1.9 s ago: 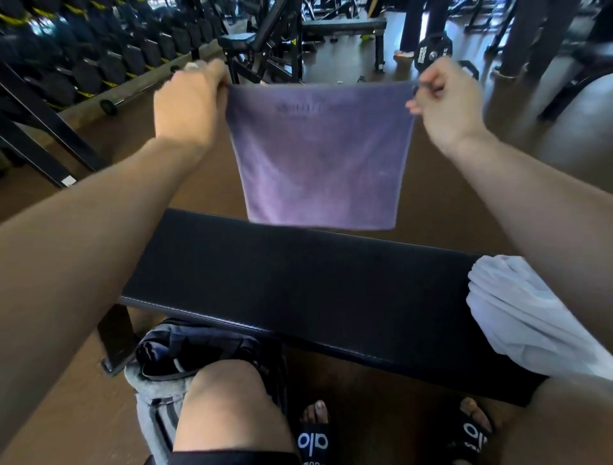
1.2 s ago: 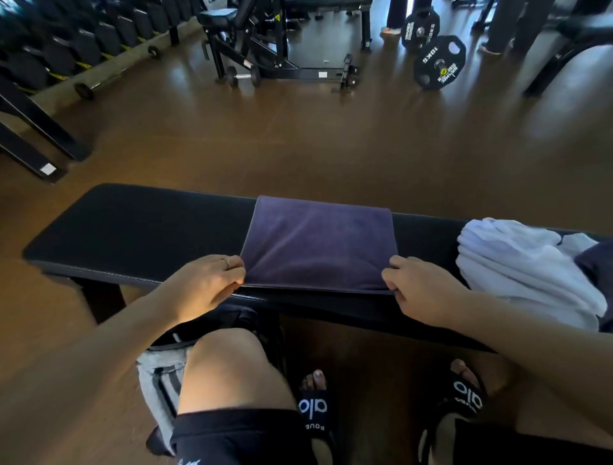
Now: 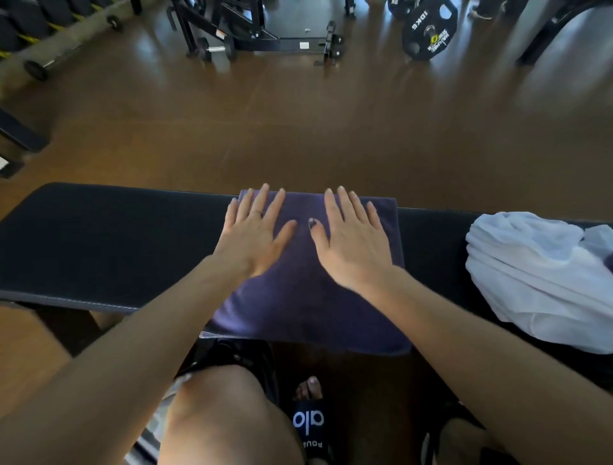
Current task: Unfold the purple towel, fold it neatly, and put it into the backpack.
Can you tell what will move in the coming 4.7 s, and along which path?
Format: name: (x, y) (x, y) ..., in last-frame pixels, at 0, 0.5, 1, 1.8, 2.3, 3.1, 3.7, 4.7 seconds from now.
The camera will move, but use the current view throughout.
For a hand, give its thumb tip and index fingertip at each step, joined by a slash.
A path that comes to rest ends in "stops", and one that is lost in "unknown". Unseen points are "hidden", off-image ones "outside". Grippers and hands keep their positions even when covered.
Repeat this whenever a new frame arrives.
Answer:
purple towel: (308, 270) (308, 270) (314, 267) (284, 258) (265, 266) (262, 269) (262, 268) (263, 254)
left hand: (290, 221)/(278, 188) (271, 212)/(256, 189) (405, 348)/(406, 322) (244, 304)/(241, 324) (201, 328)/(204, 346) (198, 328)/(200, 347) (219, 256)/(214, 233) (232, 267)/(239, 232)
right hand: (315, 220)/(331, 189) (372, 202)/(381, 193) (391, 202)/(390, 191) (329, 154)/(327, 144) (255, 183)/(249, 187) (252, 189)/(252, 184) (250, 204)/(249, 194) (245, 339)/(240, 287)

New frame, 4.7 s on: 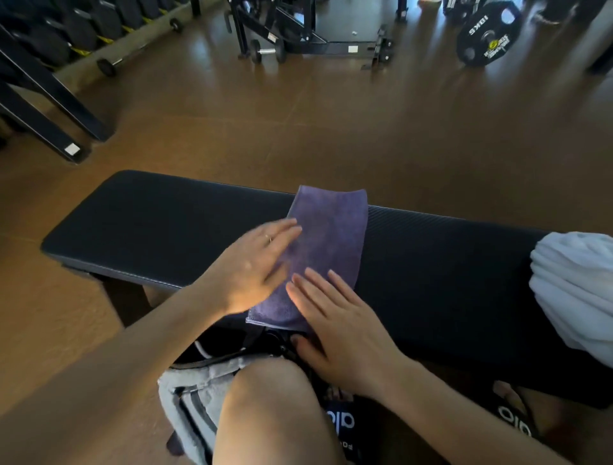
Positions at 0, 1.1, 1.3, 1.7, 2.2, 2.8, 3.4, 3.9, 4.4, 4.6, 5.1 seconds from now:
purple towel: (318, 251) (319, 243) (319, 243) (323, 242) (325, 241) (323, 239) (319, 235) (318, 230) (323, 228) (322, 226) (319, 237)
left hand: (289, 261)/(297, 228) (266, 284)/(271, 282) (277, 257)/(271, 270) (286, 252)/(276, 269) (277, 277)/(306, 246) (303, 292)/(308, 259) (280, 254)/(285, 257) (284, 229)/(275, 232) (308, 249)/(302, 237) (299, 259)/(303, 230) (287, 232)/(288, 225)
right hand: (299, 331)/(296, 281) (330, 286)/(334, 291) (344, 260)/(351, 275) (349, 256)/(359, 260) (347, 260)/(353, 257) (340, 294)/(330, 267) (351, 236)/(348, 228) (345, 222)/(354, 214) (352, 253)/(349, 235) (351, 245)/(347, 231) (345, 216)/(340, 218)

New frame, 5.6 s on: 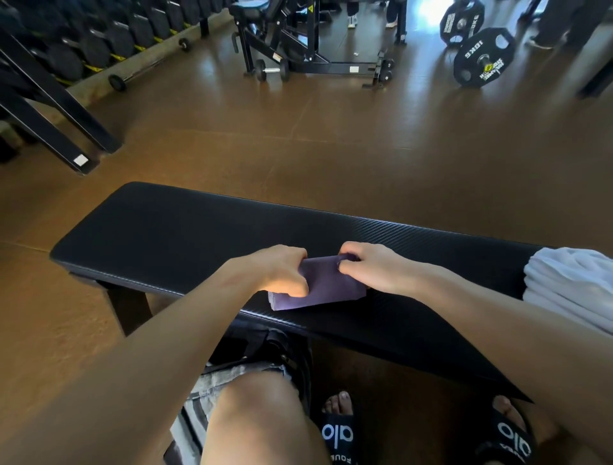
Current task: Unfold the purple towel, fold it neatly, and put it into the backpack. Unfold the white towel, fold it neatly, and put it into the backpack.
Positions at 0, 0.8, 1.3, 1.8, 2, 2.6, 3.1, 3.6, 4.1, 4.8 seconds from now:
purple towel: (321, 283) (208, 313) hidden hidden hidden hidden hidden hidden hidden hidden
white towel: (572, 286) (572, 286) (572, 286) (572, 286) (572, 286) (591, 325) (533, 292) (473, 272) (432, 298) (394, 289)
left hand: (296, 289)/(298, 278) (187, 326)/(158, 302) (157, 399)/(146, 378) (201, 317)/(197, 307) (284, 256)/(285, 250) (531, 299)/(535, 259) (507, 245)/(519, 237) (447, 226)/(412, 208) (391, 231)/(399, 256) (278, 228)/(267, 217)
right hand: (342, 261)/(339, 268) (221, 306)/(234, 306) (210, 391)/(212, 381) (229, 379)/(232, 373) (264, 325)/(263, 334) (581, 301)/(581, 291) (536, 241)/(535, 237) (497, 219)/(502, 229) (399, 289)/(373, 242) (407, 257)/(374, 222)

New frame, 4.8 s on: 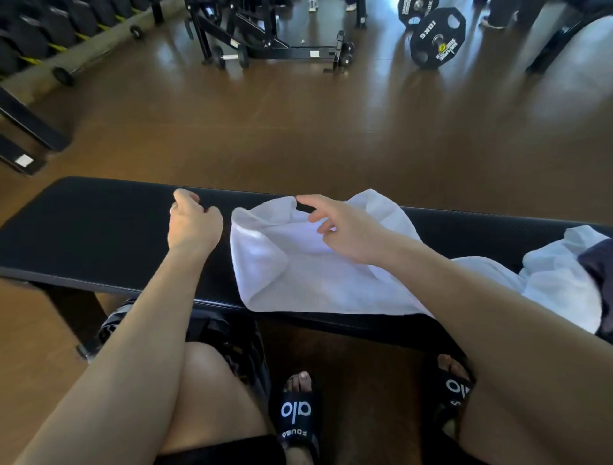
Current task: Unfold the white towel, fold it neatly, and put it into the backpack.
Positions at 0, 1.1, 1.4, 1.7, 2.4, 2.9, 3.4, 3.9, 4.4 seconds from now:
white towel: (330, 264) (310, 262) (312, 262) (295, 254) (287, 255) (283, 257) (270, 260) (266, 268) (257, 258)
left hand: (209, 211)/(199, 201) (298, 249)/(298, 219) (254, 256)/(238, 216) (215, 250)/(190, 208) (280, 278)/(277, 223) (268, 240)/(263, 217) (237, 210)/(238, 207) (195, 221)/(200, 207) (187, 214)/(170, 197)
right hand: (333, 229)/(301, 198) (341, 243)/(336, 212) (365, 227)/(359, 211) (368, 202)/(343, 186) (400, 196)/(402, 171) (303, 251)/(301, 229) (281, 228)/(278, 216) (260, 213)/(257, 214) (272, 185)/(269, 186)

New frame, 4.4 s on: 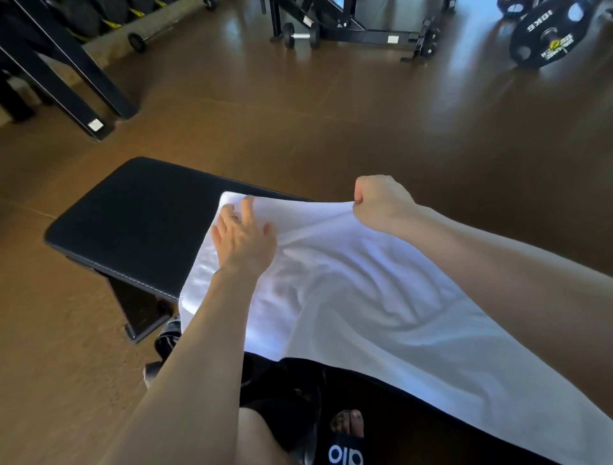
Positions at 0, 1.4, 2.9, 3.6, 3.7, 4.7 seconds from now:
white towel: (340, 292) (368, 296) (372, 305) stops
left hand: (263, 224)/(247, 200) (457, 343)/(450, 274) outside/(595, 415) (475, 417)/(458, 320) (465, 419)/(453, 322) (284, 347)/(279, 269)
right hand: (368, 205)/(362, 204) (536, 268)/(528, 246) (513, 276)/(513, 244) (467, 363)/(451, 287) (451, 400)/(444, 311) (373, 395)/(354, 335)

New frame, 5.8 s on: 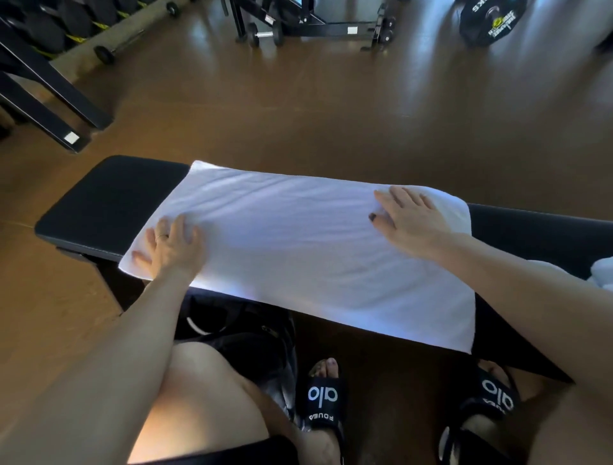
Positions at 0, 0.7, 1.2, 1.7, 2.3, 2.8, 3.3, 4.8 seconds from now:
white towel: (311, 247) (311, 247) (311, 247) (305, 250) (303, 254) (299, 253) (299, 246) (245, 236)
left hand: (194, 230)/(185, 219) (241, 201)/(230, 182) (231, 172)/(226, 173) (195, 168)/(198, 165) (228, 160)/(226, 165) (303, 185)/(298, 179) (444, 364)/(449, 317) (132, 251)/(135, 255)
right hand: (376, 216)/(379, 194) (360, 212)/(361, 187) (330, 208)/(332, 191) (327, 213)/(328, 192) (330, 207)/(332, 191) (408, 190)/(411, 200) (454, 194)/(455, 183) (209, 157)/(206, 158)

